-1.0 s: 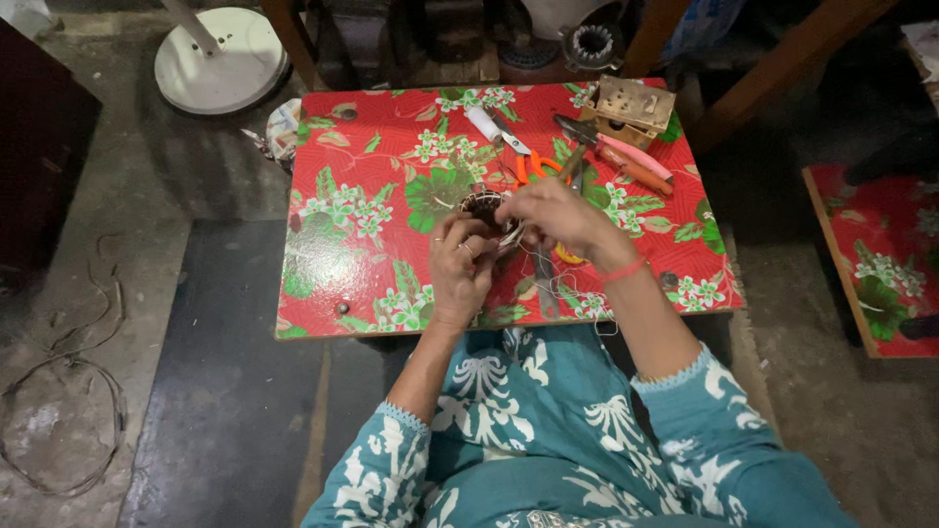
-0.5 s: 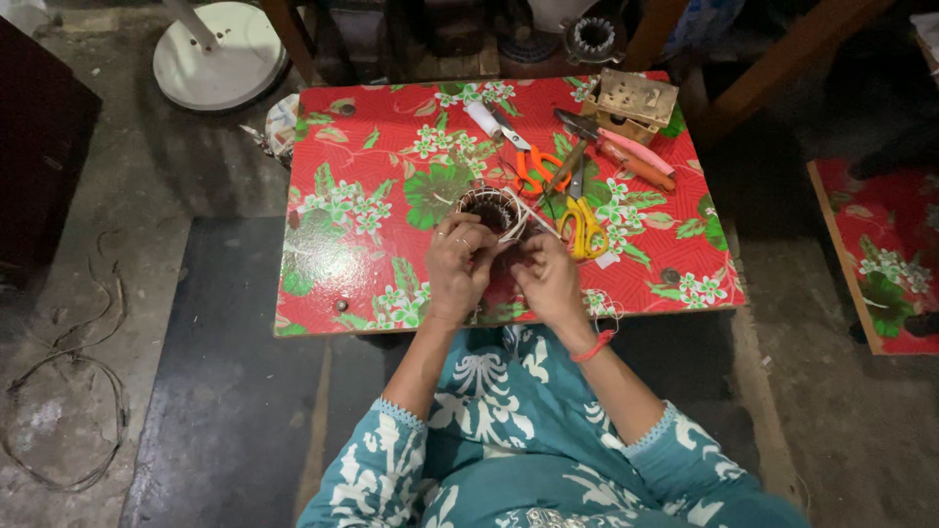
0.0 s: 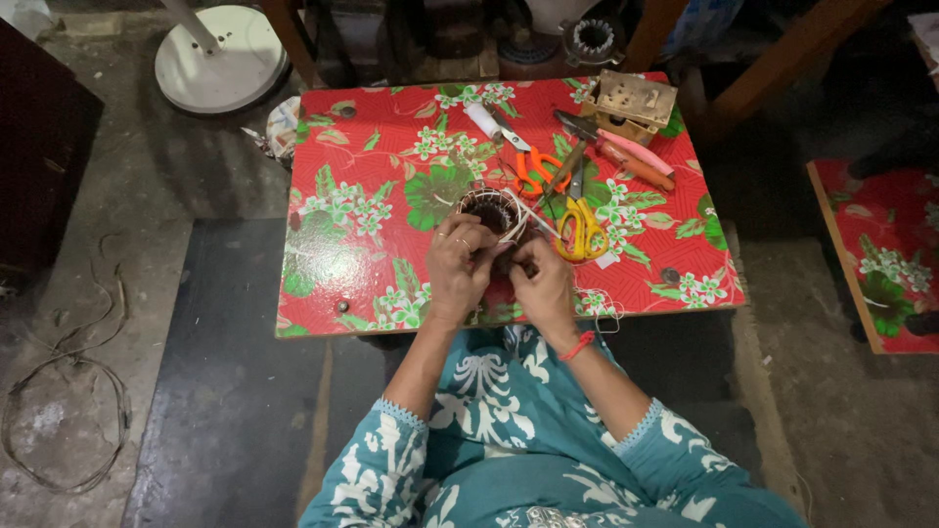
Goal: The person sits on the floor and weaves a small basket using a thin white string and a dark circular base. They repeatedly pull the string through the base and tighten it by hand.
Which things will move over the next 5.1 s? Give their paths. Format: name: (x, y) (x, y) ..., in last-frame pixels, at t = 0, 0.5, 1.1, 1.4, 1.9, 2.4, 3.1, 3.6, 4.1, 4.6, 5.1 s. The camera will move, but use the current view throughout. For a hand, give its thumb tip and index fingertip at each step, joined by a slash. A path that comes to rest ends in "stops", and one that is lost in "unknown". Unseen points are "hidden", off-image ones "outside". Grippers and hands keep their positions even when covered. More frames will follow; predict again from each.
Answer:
thin white string: (514, 246) (511, 245) (509, 245) (506, 246) (506, 242) (502, 246) (544, 292) (545, 269) (548, 269) (555, 284) (552, 278)
right hand: (514, 265)/(518, 258) (518, 259)/(519, 251) (512, 258)/(517, 255) (509, 251)/(516, 248) (512, 251)/(505, 222) (511, 244)/(497, 229) (503, 251)/(492, 232) (518, 209)/(511, 190) (539, 207)/(538, 194) (497, 229)/(499, 232) (500, 223)/(507, 234)

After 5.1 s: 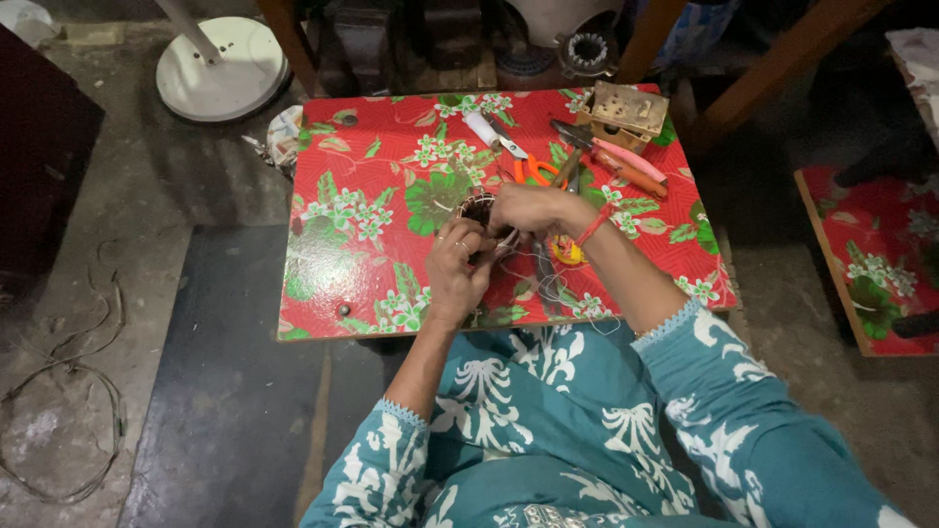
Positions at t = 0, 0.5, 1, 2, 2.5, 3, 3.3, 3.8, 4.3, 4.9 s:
thin white string: (552, 282) (535, 257) (538, 247) (510, 246) (508, 251) (509, 253) (506, 261) (511, 255) (517, 281) (559, 275)
right hand: (501, 227)/(507, 238) (676, 181)/(669, 158) (803, 195)/(812, 152) (523, 251)/(521, 245) (514, 257)/(516, 247) (520, 260)/(520, 255) (509, 272)/(507, 274) (514, 260)/(509, 271) (524, 317)/(526, 315) (633, 283)/(633, 273)

